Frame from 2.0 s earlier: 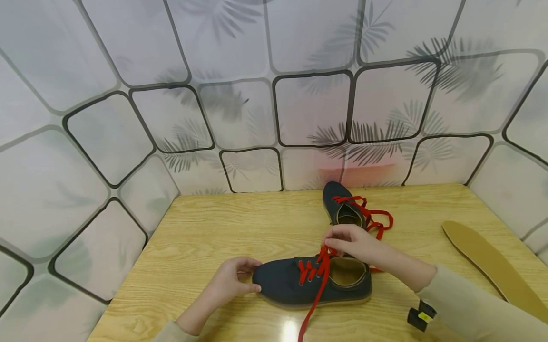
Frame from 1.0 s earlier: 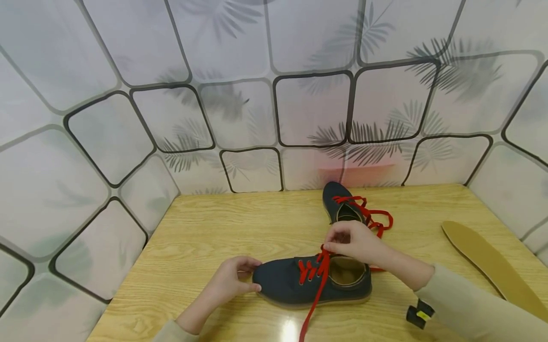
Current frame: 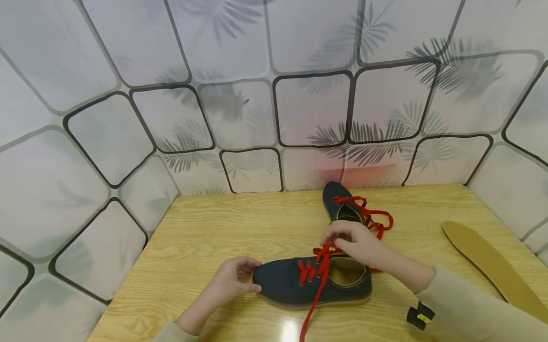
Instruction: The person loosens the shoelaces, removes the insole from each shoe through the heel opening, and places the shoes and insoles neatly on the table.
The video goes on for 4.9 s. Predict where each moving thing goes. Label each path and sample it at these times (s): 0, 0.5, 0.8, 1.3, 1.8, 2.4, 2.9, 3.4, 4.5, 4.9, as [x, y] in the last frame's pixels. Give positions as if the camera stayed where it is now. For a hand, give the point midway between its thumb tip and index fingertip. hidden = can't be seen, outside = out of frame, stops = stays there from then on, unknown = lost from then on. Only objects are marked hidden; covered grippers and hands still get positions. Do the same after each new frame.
right hand: [327, 241] [323, 252] [328, 246] [338, 226] [335, 231] [325, 249] [332, 232] [335, 226] [330, 245] [338, 231]

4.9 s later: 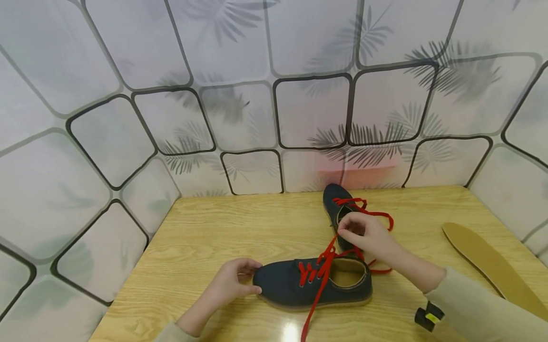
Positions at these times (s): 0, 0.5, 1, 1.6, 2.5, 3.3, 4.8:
right hand: [338, 232] [346, 222] [348, 223] [329, 246] [338, 214] [360, 189] [356, 193]

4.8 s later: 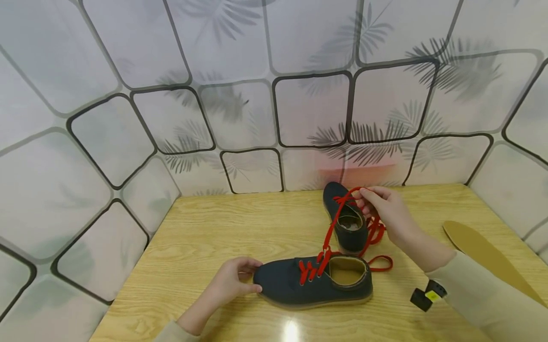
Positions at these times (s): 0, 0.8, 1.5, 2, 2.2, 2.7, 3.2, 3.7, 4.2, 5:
right hand: [356, 192] [347, 212] [341, 243] [339, 255] [340, 258] [339, 266] [340, 273] [340, 275] [341, 276] [342, 280]

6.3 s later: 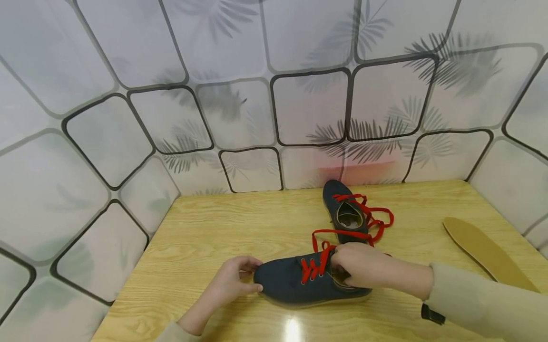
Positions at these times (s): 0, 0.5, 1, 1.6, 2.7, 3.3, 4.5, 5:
tan insole: [341, 276] [342, 275] [343, 274] [344, 272] [346, 271] [346, 268] [346, 265] [350, 264]
right hand: [344, 280] [341, 279] [340, 275] [337, 273] [343, 266] [341, 259] [345, 254] [355, 251]

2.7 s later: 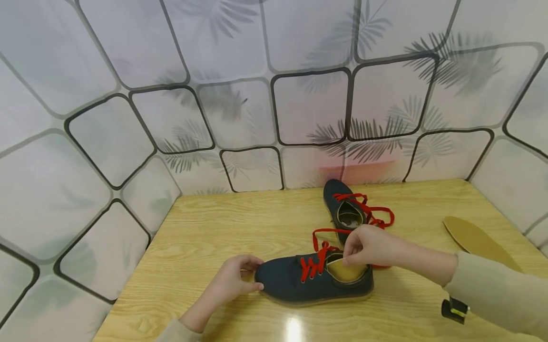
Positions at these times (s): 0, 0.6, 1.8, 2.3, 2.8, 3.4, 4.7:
tan insole: [346, 270] [346, 267] [346, 264] [350, 263] [356, 260] [360, 258] [371, 255]
right hand: [343, 265] [341, 257] [345, 253] [355, 250] [362, 248] [370, 243] [391, 237]

